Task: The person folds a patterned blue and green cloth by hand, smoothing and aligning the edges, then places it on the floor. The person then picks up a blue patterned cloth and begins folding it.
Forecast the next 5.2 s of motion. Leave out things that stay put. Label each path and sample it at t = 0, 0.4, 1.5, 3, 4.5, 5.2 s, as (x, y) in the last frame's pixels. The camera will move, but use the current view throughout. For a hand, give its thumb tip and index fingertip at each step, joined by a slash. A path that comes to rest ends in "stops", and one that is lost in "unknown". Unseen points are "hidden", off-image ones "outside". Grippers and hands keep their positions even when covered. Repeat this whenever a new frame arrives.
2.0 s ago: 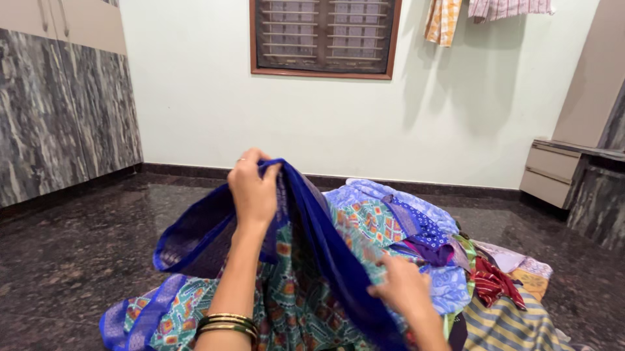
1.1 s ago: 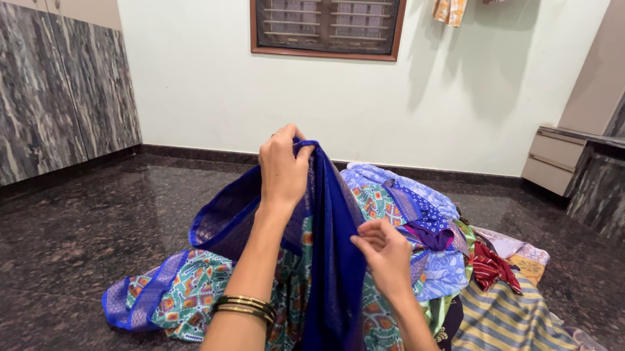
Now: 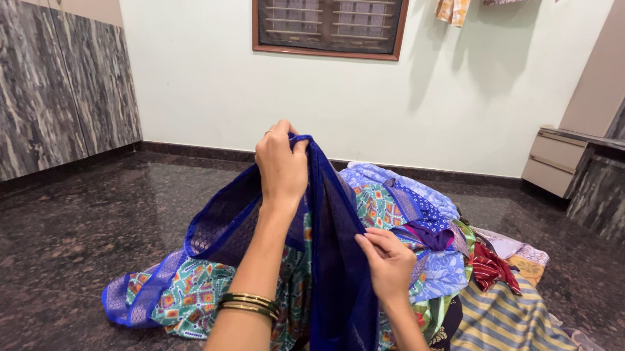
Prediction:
left hand: (303, 138)/(296, 141) (305, 140)/(297, 143) (320, 142)/(310, 143) (288, 137)/(280, 142) (303, 182)/(292, 179) (265, 141)/(255, 150)
right hand: (360, 238)/(364, 233) (366, 236)/(371, 240) (332, 243)/(340, 240) (341, 240)/(347, 241) (357, 267)/(354, 258) (375, 248)/(380, 244)

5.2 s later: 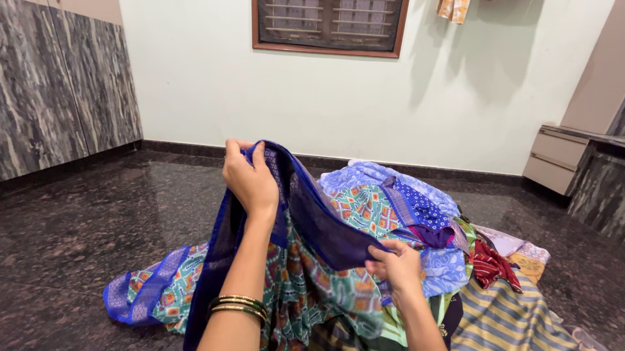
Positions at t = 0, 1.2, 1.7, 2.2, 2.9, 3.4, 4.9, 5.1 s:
teal patterned saree with blue border: (298, 273) (292, 276) (294, 276) (287, 277) (314, 286) (296, 280) (298, 272) (297, 274)
left hand: (259, 142)/(249, 150) (255, 141)/(245, 151) (271, 144)/(261, 152) (282, 145)/(271, 153) (342, 182)/(330, 179) (275, 162)/(263, 164) (248, 163)/(239, 170) (244, 164)/(235, 170)
right hand: (371, 246)/(376, 242) (368, 254)/(365, 258) (337, 266)/(353, 242) (322, 251)/(323, 245) (370, 227)/(380, 221) (409, 256)/(428, 254) (420, 237)/(414, 236) (410, 241)/(395, 232)

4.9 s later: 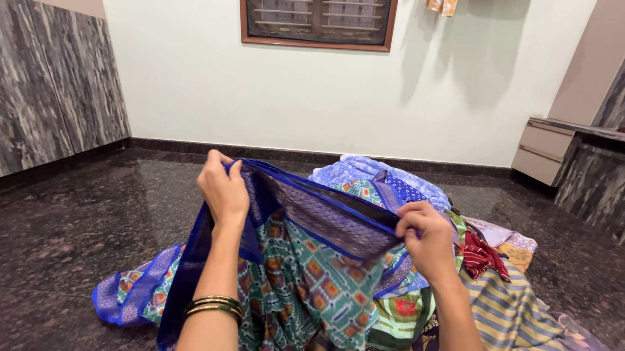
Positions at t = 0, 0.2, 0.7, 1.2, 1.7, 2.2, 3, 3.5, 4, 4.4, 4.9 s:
teal patterned saree with blue border: (288, 268) (288, 270) (281, 275) (282, 276) (280, 276) (279, 273) (283, 273) (306, 168) (311, 35) (313, 89) (381, 116)
left hand: (237, 160)/(227, 166) (233, 160)/(223, 167) (232, 162)/(223, 167) (234, 161)/(226, 168) (228, 160)/(219, 167) (214, 164)/(204, 171) (212, 166)/(203, 172) (204, 22)/(185, 19) outside outside (254, 110)/(265, 97)
right hand: (410, 231)/(403, 231) (400, 235)/(385, 227) (368, 255)/(360, 238) (381, 247)/(366, 236) (379, 249)/(369, 241) (401, 230)/(397, 234) (382, 243)/(389, 239) (453, 38)/(454, 4) outside outside outside

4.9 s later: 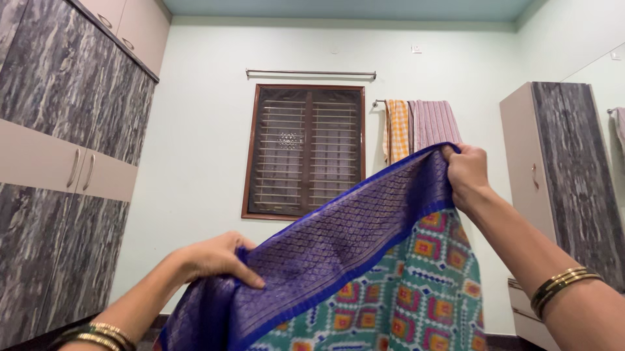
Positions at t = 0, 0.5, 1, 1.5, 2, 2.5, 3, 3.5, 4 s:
teal patterned saree with blue border: (356, 288) (269, 264) (309, 267) (326, 254) (319, 203) (302, 234) (303, 300) (337, 293) (311, 236)
left hand: (255, 287)/(264, 274) (164, 135)/(163, 134) (304, 169)/(304, 160) (240, 209)/(242, 198) (208, 91)/(202, 78) (203, 129)/(206, 120) (267, 207)/(272, 189) (309, 230)/(300, 220) (217, 112)/(208, 95)
right hand: (443, 147)/(433, 151) (394, 238)/(397, 240) (343, 197)/(342, 171) (414, 140)/(417, 141) (454, 107)/(457, 113) (437, 121)/(437, 124) (387, 201)/(394, 202) (349, 224)/(343, 197) (449, 109)/(453, 103)

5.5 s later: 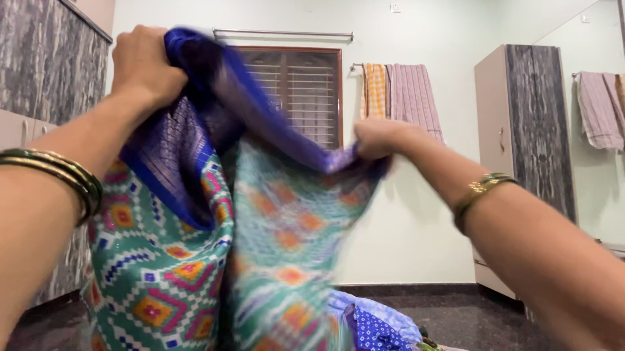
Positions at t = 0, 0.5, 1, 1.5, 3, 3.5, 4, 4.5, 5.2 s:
teal patterned saree with blue border: (234, 214) (270, 216) (274, 199) (287, 184) (334, 225) outside outside outside outside
left hand: (181, 68)/(177, 61) (186, 99)/(172, 89) (186, 40)/(184, 35) (195, 51)/(189, 43) (235, 149)/(251, 154) (264, 280)/(260, 306) (315, 332)/(310, 347) (316, 348)/outside (313, 340)/(310, 350)
right hand: (358, 144)/(361, 139) (403, 106)/(406, 103) (421, 112)/(420, 102) (440, 61)/(437, 55) (444, 179)/(432, 155) outside outside outside (312, 347)/outside

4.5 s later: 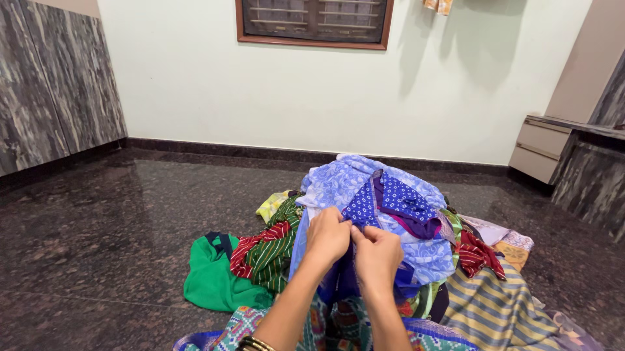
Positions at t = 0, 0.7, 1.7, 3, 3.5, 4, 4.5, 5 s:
teal patterned saree with blue border: (334, 317) (334, 316) (325, 314) (313, 99) (314, 18) (323, 91) (308, 261) (305, 298)
left hand: (349, 221)/(340, 224) (348, 215)/(344, 223) (341, 195)/(346, 183) outside outside outside (322, 177)/(322, 170) (331, 208)/(340, 199)
right hand: (354, 227)/(361, 245) (348, 222)/(350, 226) (283, 270)/(284, 262) outside outside (472, 3)/outside (334, 245)/(333, 213) (346, 216)/(349, 206)

